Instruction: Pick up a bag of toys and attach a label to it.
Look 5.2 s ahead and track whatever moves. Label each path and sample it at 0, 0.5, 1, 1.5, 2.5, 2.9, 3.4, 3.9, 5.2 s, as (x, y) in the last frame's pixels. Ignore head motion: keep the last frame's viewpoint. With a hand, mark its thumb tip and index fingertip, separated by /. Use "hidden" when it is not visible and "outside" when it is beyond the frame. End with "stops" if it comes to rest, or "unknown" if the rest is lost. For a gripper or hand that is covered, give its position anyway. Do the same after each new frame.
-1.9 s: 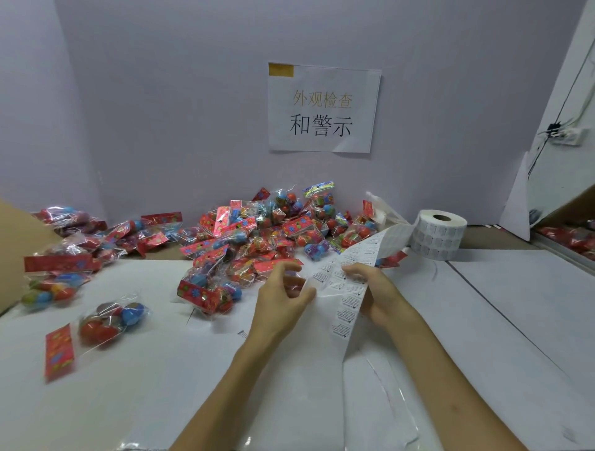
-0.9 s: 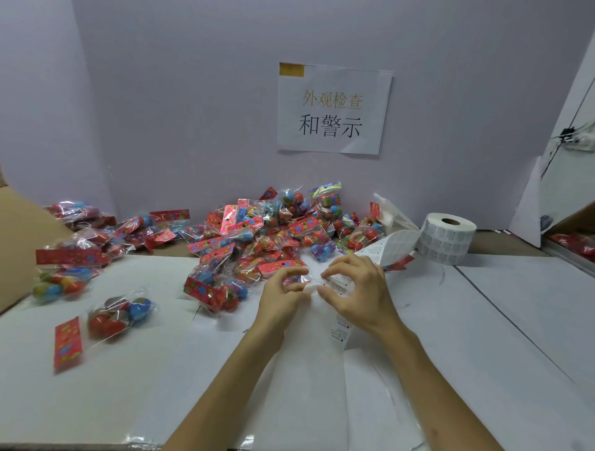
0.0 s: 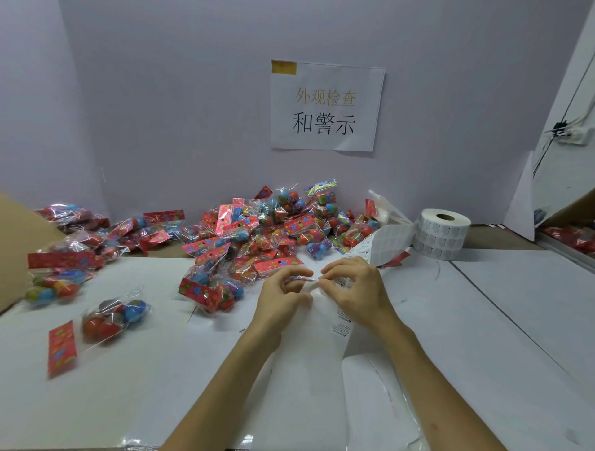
white label backing strip: (322, 321) (323, 321) (323, 322) (328, 325) (337, 341) stops
bag of red toys with red header: (284, 272) (284, 272) (284, 272) (284, 272) (284, 272) (284, 272) (284, 272) (284, 272) (295, 262)
small white warning label: (314, 282) (316, 283) (318, 281) (327, 277) (321, 270) (322, 272) (313, 268) (323, 253) (338, 241)
left hand: (310, 299)/(313, 275) (311, 304)/(315, 276) (308, 306)/(315, 278) (319, 309)/(322, 279) (316, 293)/(322, 268) (316, 294)/(325, 268) (309, 287)/(307, 260) (275, 274)/(267, 262) (306, 269)/(310, 270)
right hand: (320, 280)/(319, 278) (322, 278)/(323, 275) (316, 285)/(321, 272) (330, 271)/(331, 267) (322, 273)/(319, 266) (320, 275)/(324, 271) (326, 275)/(319, 267) (333, 260)/(322, 255) (329, 264)/(341, 242)

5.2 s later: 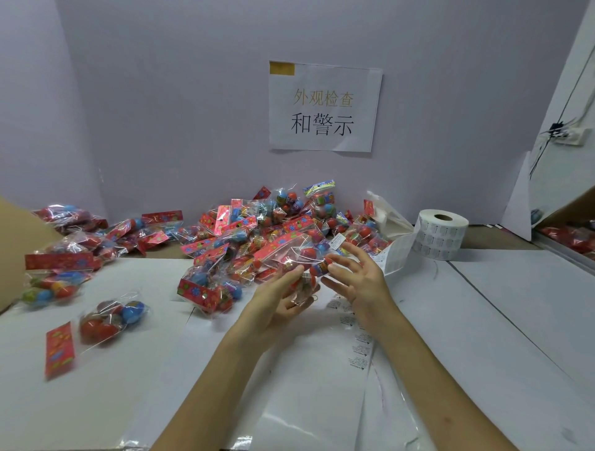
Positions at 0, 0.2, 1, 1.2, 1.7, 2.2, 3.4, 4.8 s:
bag of red toys with red header: (294, 262) (292, 259) (274, 264) (272, 265) (287, 258) (289, 261) (288, 265) (287, 267)
small white warning label: (337, 242) (332, 240) (301, 257) (298, 256) (315, 269) (314, 274) (312, 275) (311, 278)
left hand: (304, 269)/(308, 271) (304, 270)/(304, 266) (293, 268)/(292, 264) (292, 267)/(290, 264) (306, 278)/(305, 268) (307, 277)/(302, 267) (306, 267)/(287, 258) (305, 267)/(287, 261)
right hand: (327, 264)/(340, 243) (325, 265)/(334, 241) (317, 285)/(305, 257) (315, 288)/(306, 253) (313, 269)/(314, 259) (317, 266)/(315, 269) (314, 272)/(309, 271) (314, 278)/(309, 274)

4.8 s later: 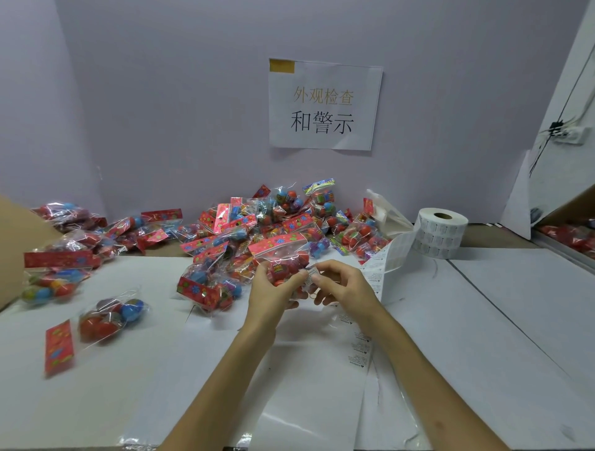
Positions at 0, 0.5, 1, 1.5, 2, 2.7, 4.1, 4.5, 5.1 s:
bag of red toys with red header: (286, 264) (291, 265) (292, 266) (296, 263) (315, 274) (320, 300) hidden hidden hidden
bag of red and blue toys with red header: (370, 247) (370, 247) (370, 247) (370, 247) (370, 247) (370, 247) (370, 247) (366, 248) (318, 241)
small white warning label: (311, 276) (314, 279) (311, 282) (317, 285) (318, 304) (319, 333) hidden hidden hidden
left hand: (305, 265)/(286, 259) (310, 273)/(290, 260) (308, 273)/(292, 263) (320, 283)/(295, 257) (318, 272)/(316, 282) (309, 278)/(316, 295) (320, 290)/(326, 294) (318, 294)/(326, 294) (314, 267)/(301, 261)
right hand: (313, 276)/(308, 272) (317, 272)/(313, 278) (313, 275)/(314, 280) (320, 264)/(323, 250) (319, 273)/(324, 268) (320, 272)/(318, 273) (385, 220)/(383, 210) (364, 262)/(377, 240) (326, 246)/(315, 241)

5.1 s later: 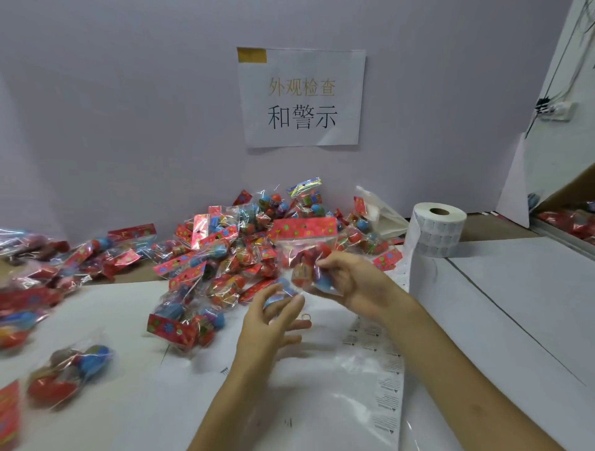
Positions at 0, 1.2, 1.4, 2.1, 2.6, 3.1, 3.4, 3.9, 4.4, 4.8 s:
white label backing strip: (364, 363) (364, 363) (364, 363) (364, 363) (364, 363) (364, 363) (382, 366) (343, 347) (337, 328) (337, 330)
bag of red and blue toys with red header: (307, 260) (291, 301) (292, 308) (289, 320) (314, 310) (266, 315) (264, 321) (258, 341) stops
left hand: (304, 294)/(289, 284) (306, 315)/(293, 302) (284, 292)/(293, 298) (282, 294)/(286, 293) (308, 300)/(300, 295) (280, 301)/(268, 282) (267, 302)/(262, 283) (267, 302)/(251, 268) (319, 315)/(302, 291) (313, 338)/(304, 293)
right hand: (315, 264)/(303, 259) (296, 294)/(293, 297) (296, 298)/(296, 298) (298, 292)/(302, 297) (324, 271)/(323, 271) (316, 271)/(312, 265) (375, 268)/(394, 241) (337, 287)/(334, 284) (343, 262)/(326, 266) (344, 267)/(330, 265)

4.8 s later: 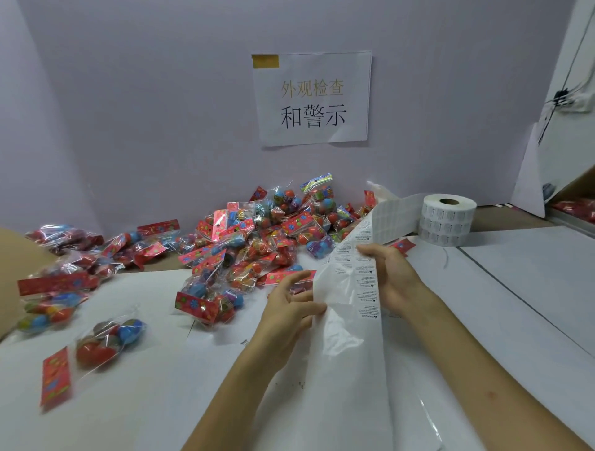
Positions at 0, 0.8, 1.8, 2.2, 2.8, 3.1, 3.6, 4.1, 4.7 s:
white label backing strip: (348, 307) (339, 316) (337, 317) (340, 318) (366, 345) stops
small white warning label: (340, 271) (324, 277) (327, 277) (338, 264) (337, 247) (316, 270) (320, 259) (326, 277) (320, 263)
left hand: (325, 313)/(316, 274) (316, 309)/(314, 268) (311, 319)/(321, 273) (314, 319)/(322, 273) (319, 272)/(357, 292) (293, 259)/(326, 276) (303, 260)/(325, 257) (321, 276)/(324, 273) (312, 277)/(318, 271)
right hand: (354, 249)/(340, 249) (323, 273)/(332, 269) (326, 278)/(330, 272) (342, 261)/(342, 263) (338, 248)/(346, 259) (324, 268)/(334, 271) (321, 260)/(317, 263) (326, 276)/(333, 275) (324, 259)/(322, 261)

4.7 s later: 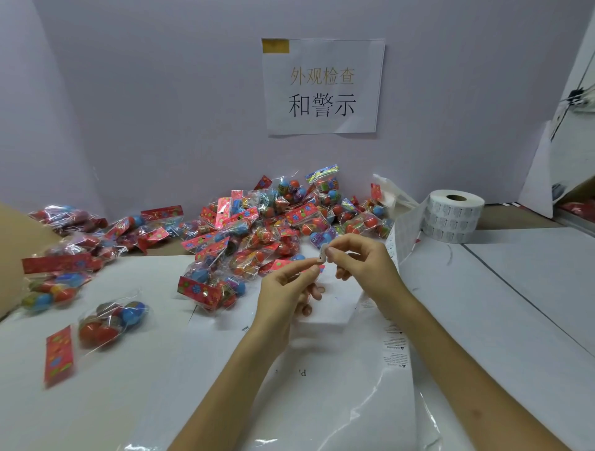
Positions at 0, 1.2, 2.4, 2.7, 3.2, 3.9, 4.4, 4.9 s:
bag of red and blue toys with red header: (278, 271) (310, 256) (279, 253) (272, 249) (268, 250) (268, 250) (271, 246) (289, 243)
small white warning label: (324, 253) (352, 220) (319, 228) (304, 247) (301, 251) (301, 254) (305, 253) (318, 262)
left hand: (316, 267)/(322, 261) (300, 255)/(300, 263) (302, 266)/(300, 261) (294, 261)/(309, 260) (293, 262)/(293, 262) (294, 264)/(286, 258) (291, 263)/(300, 260) (318, 260)/(312, 255)
right hand: (328, 249)/(327, 251) (325, 252)/(348, 221) (348, 228)/(321, 235) (334, 237)/(307, 253) (324, 248)/(306, 254) (324, 258)/(308, 254) (335, 251)/(322, 252) (318, 254)/(316, 258)

